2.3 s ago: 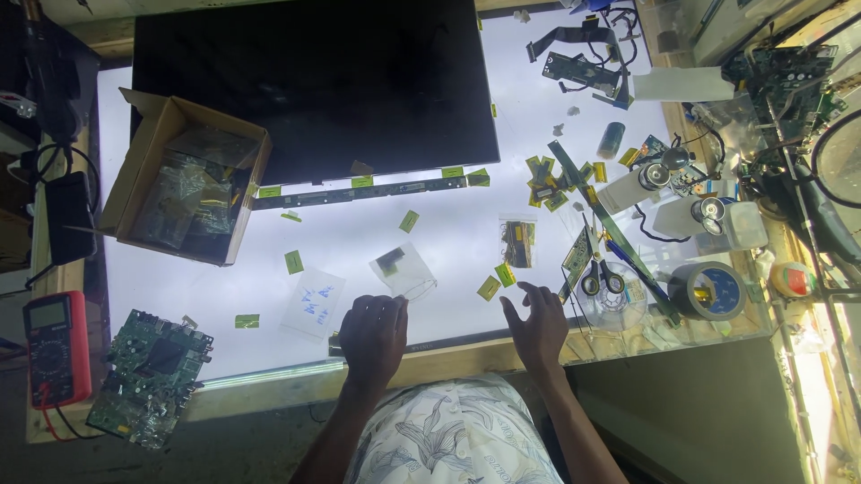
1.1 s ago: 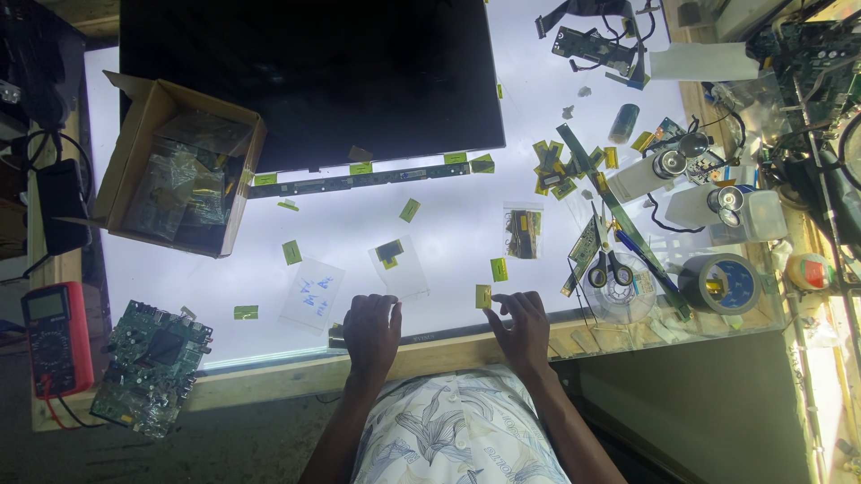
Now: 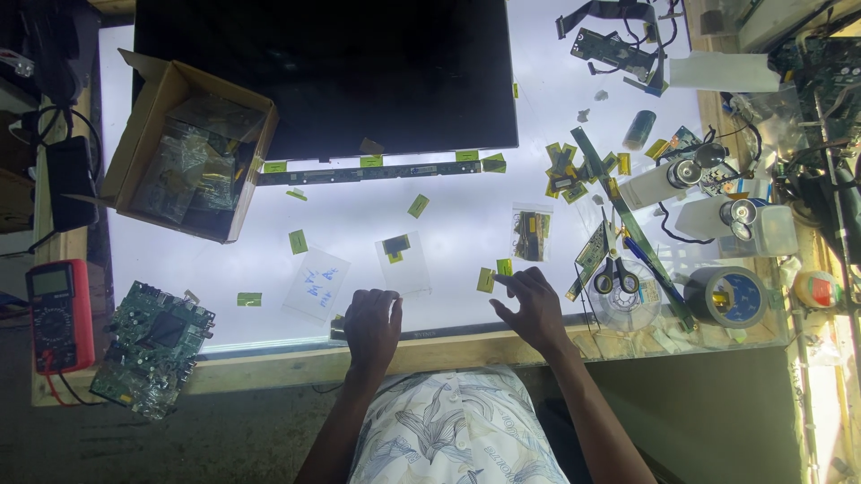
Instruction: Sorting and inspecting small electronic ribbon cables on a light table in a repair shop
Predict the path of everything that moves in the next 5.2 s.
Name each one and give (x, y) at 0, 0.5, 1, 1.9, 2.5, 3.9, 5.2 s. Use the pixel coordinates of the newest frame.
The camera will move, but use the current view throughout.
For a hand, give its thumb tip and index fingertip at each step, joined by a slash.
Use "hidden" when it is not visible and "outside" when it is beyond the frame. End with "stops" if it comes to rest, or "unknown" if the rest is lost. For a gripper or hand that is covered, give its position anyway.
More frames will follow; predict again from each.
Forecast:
clear zip bag with a few ribbon cables: (401, 263) (401, 263) (401, 263) (401, 263) (398, 266) (437, 289) (443, 331)
small yellow-green ribbon cable: (504, 270) (501, 272) (498, 271) (485, 276) (476, 277) hidden hidden
left hand: (397, 301)/(396, 300) (413, 303)/(411, 296) (460, 307)/(463, 289) (462, 307)/(473, 283) (406, 297)/(402, 283) (437, 310)/(436, 312) (438, 324)/(437, 326)
right hand: (495, 302)/(494, 281) (503, 285)/(505, 266) (495, 285)/(498, 265) (481, 291)/(484, 280) (496, 276)/(492, 281) (465, 311)/(462, 310) (454, 331)/(458, 324)

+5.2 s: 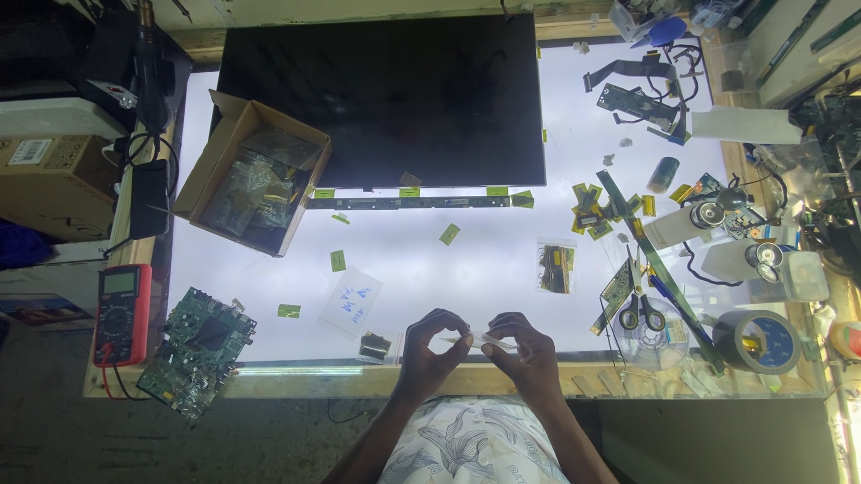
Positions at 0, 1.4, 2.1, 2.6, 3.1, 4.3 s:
clear zip bag with a few ribbon cables: (474, 340) (475, 343) (470, 349) (386, 269) (234, 135) (234, 135)
clear zip bag with black lettering: (556, 266) (556, 266) (556, 266) (556, 266) (556, 266) (490, 326)
bunch of yellow-green ribbon cables: (556, 269) (556, 269) (556, 269) (556, 269) (556, 269) (491, 327)
left hand: (469, 337)/(468, 339) (475, 337)/(472, 339) (470, 344)/(470, 345) (353, 254)/(354, 251) (316, 238)/(307, 218) (469, 317)/(470, 298)
right hand: (482, 346)/(486, 340) (481, 345)/(485, 349) (483, 344)/(486, 345) (495, 332)/(491, 323) unknown

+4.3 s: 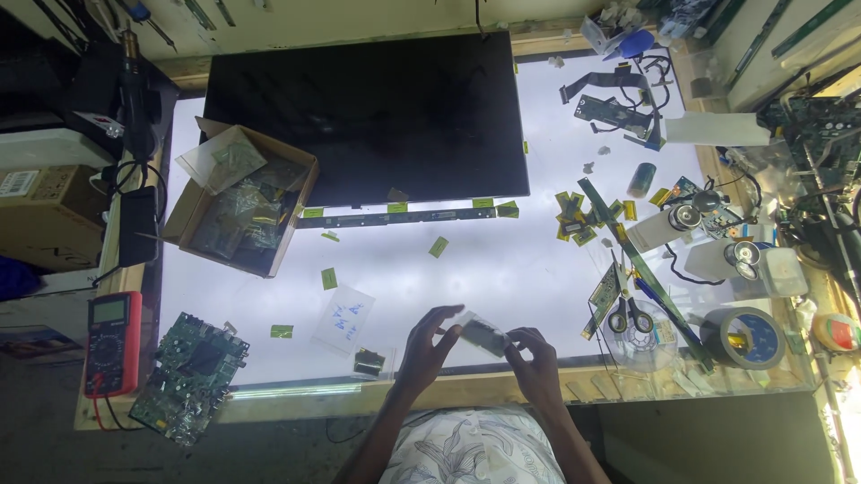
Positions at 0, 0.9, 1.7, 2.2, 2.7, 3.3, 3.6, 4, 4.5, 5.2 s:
clear zip bag with black lettering: (482, 335) (471, 329) (488, 330) (482, 352) (482, 353) (481, 345) (473, 349) (478, 346) (486, 343) (517, 301)
bunch of yellow-green ribbon cables: (483, 336) (471, 332) (490, 332) (485, 353) (483, 357) (480, 345) (471, 350) hidden hidden (459, 328)
left hand: (459, 327)/(460, 309) (469, 347)/(467, 352) (465, 351)/(480, 329) (455, 334)/(468, 331) (449, 347)/(473, 327) (487, 361)/(477, 327) (493, 360)/(483, 334) (492, 359)/(487, 320) (494, 358)/(490, 319) (423, 347)/(429, 343)
right hand: (504, 338)/(500, 342) (481, 345)/(484, 354) (482, 350)/(487, 362) (480, 373)/(488, 327) (485, 373)/(490, 333) (484, 370)/(504, 301) (478, 365)/(481, 325) (476, 361)/(477, 327) (476, 361)/(484, 322) (504, 319)/(526, 282)

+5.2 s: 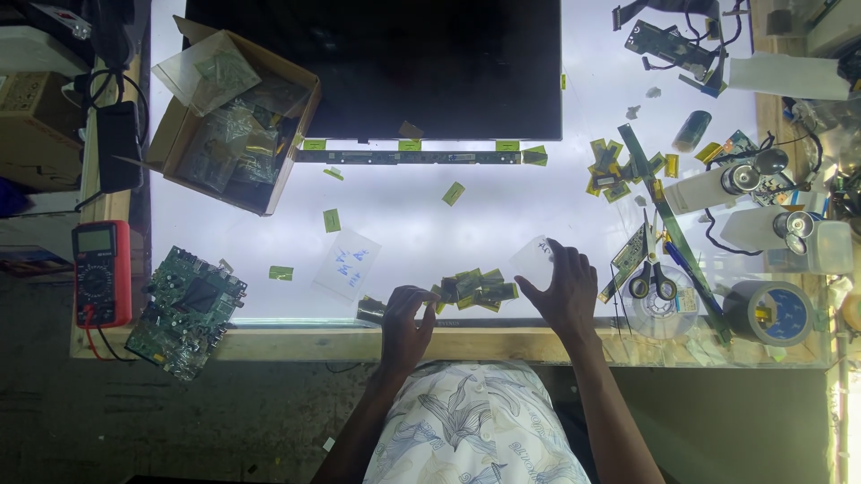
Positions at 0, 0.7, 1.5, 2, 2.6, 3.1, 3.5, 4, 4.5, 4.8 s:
clear zip bag with black lettering: (534, 261) (463, 292) (434, 342) (432, 338) (436, 336) (437, 337) stops
small amber ribbon cable: hidden hidden hidden hidden (522, 295) (533, 305) (530, 301) (530, 301) (538, 299) (541, 296)
shiny copper-brown ribbon cable: hidden hidden hidden (486, 301) (486, 301) (486, 301) (486, 301) (487, 302) (517, 307) (522, 307)
left hand: (431, 303)/(438, 300) (438, 289)/(446, 290) (454, 356)/(444, 318) (448, 350)/(438, 312) (452, 349)/(444, 307) (452, 348)/(444, 308) (454, 352)/(446, 308) stops
right hand: (519, 280)/(548, 242) (499, 307)/(496, 298) (487, 315)/(491, 306) (519, 296)/(519, 294) (536, 292)/(526, 313) (541, 293)/(545, 321) (518, 324)/(511, 306) (508, 350)/(495, 318) (549, 337)/(529, 313) (543, 350)/(531, 326)

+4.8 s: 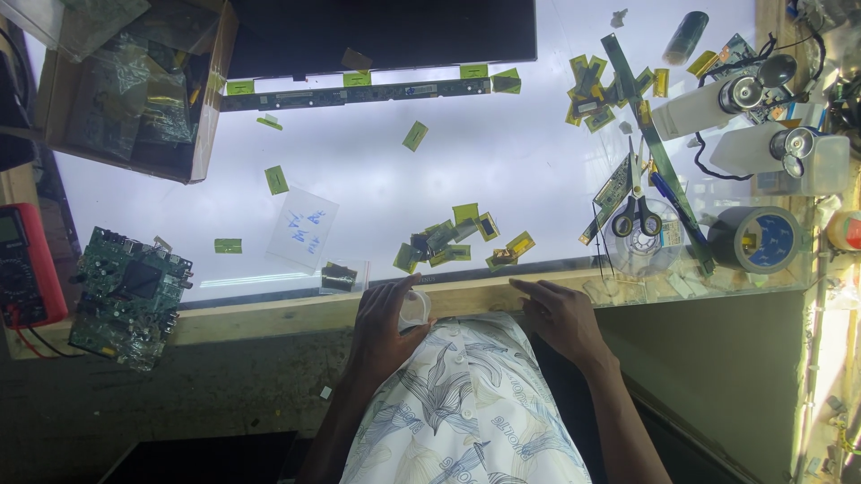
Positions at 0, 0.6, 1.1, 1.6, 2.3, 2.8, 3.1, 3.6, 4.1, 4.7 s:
clear zip bag with black lettering: (413, 308) (416, 309) (409, 308) (414, 309) (418, 311) (427, 320) (428, 319) (426, 310) (413, 311) (407, 317)
small yellow-green ribbon cable: (457, 251) (457, 251) (457, 251) (457, 251) (457, 251) (468, 271) (470, 272) (465, 273) (449, 268) hidden
left hand: (431, 321)/(419, 275) (433, 323)/(422, 280) (427, 321)/(419, 275) (431, 322)/(424, 276) (429, 325)/(426, 278) (430, 336)/(439, 293) (431, 333)/(437, 291) (428, 331)/(436, 288) (415, 331)/(422, 287) (411, 338)/(412, 298)
right hand: (524, 303)/(511, 279) (554, 351)/(534, 339) (565, 339)/(552, 325) (544, 331)/(544, 315) (482, 304)/(475, 279) (479, 295)/(470, 278) (475, 283)/(475, 272) (478, 278)/(472, 264) (471, 289)/(456, 277) (447, 283)/(429, 260)

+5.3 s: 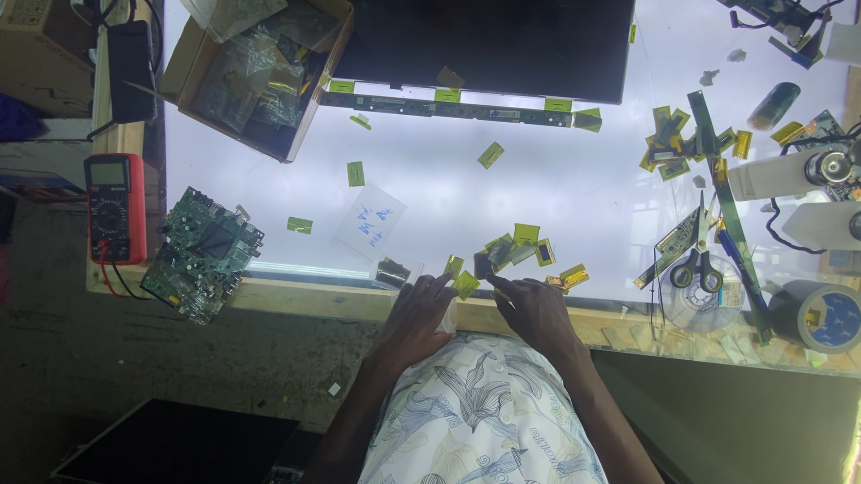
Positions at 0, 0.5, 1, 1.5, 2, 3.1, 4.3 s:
clear zip bag with black lettering: (448, 319) (463, 323) (463, 321) (480, 319) (480, 319) (455, 315) (452, 315)
left hand: (448, 336)/(456, 296) (459, 339)/(474, 302) (459, 337)/(474, 300) (471, 331)/(493, 297) (471, 335)/(494, 299) (459, 336)/(466, 292) (455, 335)/(465, 292)
right hand: (501, 300)/(486, 280) (505, 293)/(491, 269) (513, 291)/(500, 267) (509, 288)/(494, 261) (523, 273)/(512, 249) (486, 291)/(482, 274) (509, 272)/(511, 270)

